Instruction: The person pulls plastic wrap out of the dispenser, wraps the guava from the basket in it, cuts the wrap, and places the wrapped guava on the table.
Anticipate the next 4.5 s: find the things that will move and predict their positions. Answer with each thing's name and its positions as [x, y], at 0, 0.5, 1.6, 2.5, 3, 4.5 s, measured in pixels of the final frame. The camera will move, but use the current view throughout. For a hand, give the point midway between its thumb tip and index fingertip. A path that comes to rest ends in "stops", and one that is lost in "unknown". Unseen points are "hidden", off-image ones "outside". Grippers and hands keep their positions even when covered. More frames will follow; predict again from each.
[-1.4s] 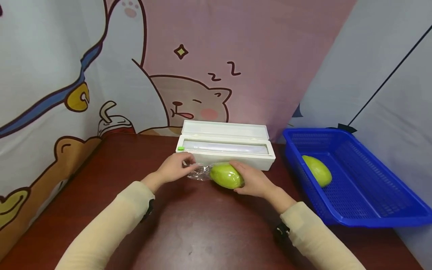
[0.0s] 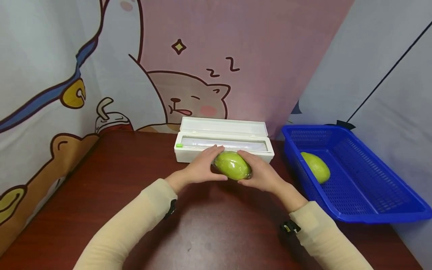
green guava in plastic wrap: [232, 165] [231, 164] [226, 166] [230, 172] [233, 175] [224, 168]
left hand: [230, 162] [231, 163] [224, 169] [229, 177] [235, 174] [228, 157]
right hand: [243, 167] [241, 166] [261, 159] [252, 152] [244, 154] [233, 168]

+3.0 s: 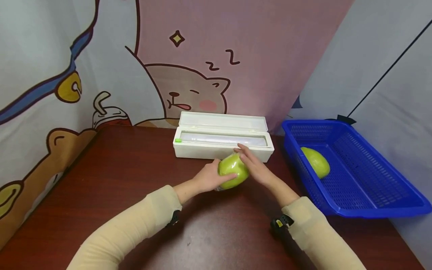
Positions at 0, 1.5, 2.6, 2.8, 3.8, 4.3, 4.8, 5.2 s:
green guava in plastic wrap: [232, 171] [224, 164] [152, 144] [152, 142] [154, 142] [158, 141] [152, 140] [152, 140]
left hand: [235, 170] [227, 153] [155, 139] [153, 136] [153, 133] [154, 132] [180, 131] [189, 143]
right hand: [244, 150] [233, 164] [244, 168] [245, 170] [251, 166] [263, 160] [269, 146] [269, 142]

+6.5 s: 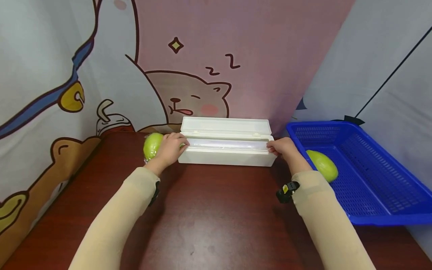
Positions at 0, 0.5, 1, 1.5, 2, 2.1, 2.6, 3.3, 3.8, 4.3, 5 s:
clear plastic wrap sheet: hidden [227, 143] [227, 142] [226, 142] [226, 141] [226, 141] [227, 140] [228, 139] [228, 137] [229, 135] [230, 133]
left hand: [192, 146] [192, 143] [192, 138] [190, 137] [190, 136] [191, 135] [191, 131] [188, 127] [187, 125] [185, 125] [184, 123]
right hand: [273, 147] [273, 145] [273, 145] [271, 145] [271, 144] [271, 144] [272, 140] [278, 134] [282, 131] [286, 129] [292, 126]

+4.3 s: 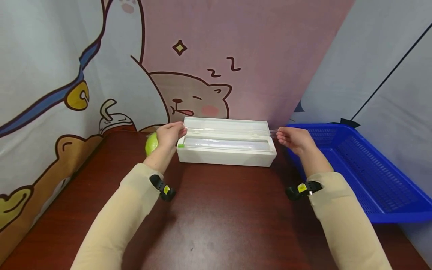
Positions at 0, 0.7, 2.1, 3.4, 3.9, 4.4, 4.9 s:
clear plastic wrap sheet: [229, 135] [231, 133] [234, 124] [237, 122] [236, 129] [237, 144] [238, 152]
left hand: [187, 124] [186, 122] [184, 106] [184, 105] [190, 122] [193, 146] [193, 156]
right hand: [285, 130] [291, 126] [301, 110] [316, 108] [306, 120] [311, 140] [306, 146]

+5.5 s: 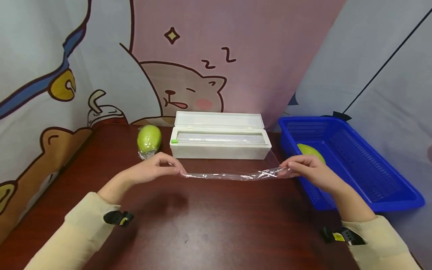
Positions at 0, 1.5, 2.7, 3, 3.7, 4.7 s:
clear plastic wrap sheet: [229, 165] [223, 181] stops
left hand: [187, 174] [189, 204] [191, 192] [198, 200] [196, 205] [196, 204]
right hand: [289, 167] [268, 208] [272, 201] [272, 192] [317, 128] [320, 161]

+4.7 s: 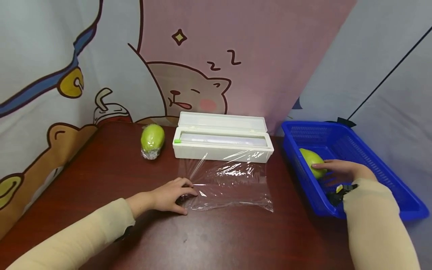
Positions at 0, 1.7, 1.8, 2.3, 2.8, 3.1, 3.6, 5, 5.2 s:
green guava: [313, 163] [312, 134] [310, 132] [280, 137] [258, 149] [245, 162] [229, 178] [226, 191] [226, 193]
left hand: [197, 205] [197, 205] [197, 205] [198, 205] [198, 205] [198, 205] [198, 205] [190, 209] [189, 208]
right hand: [323, 166] [325, 132] [322, 130] [292, 135] [270, 147] [256, 160] [240, 176] [237, 187] [237, 188]

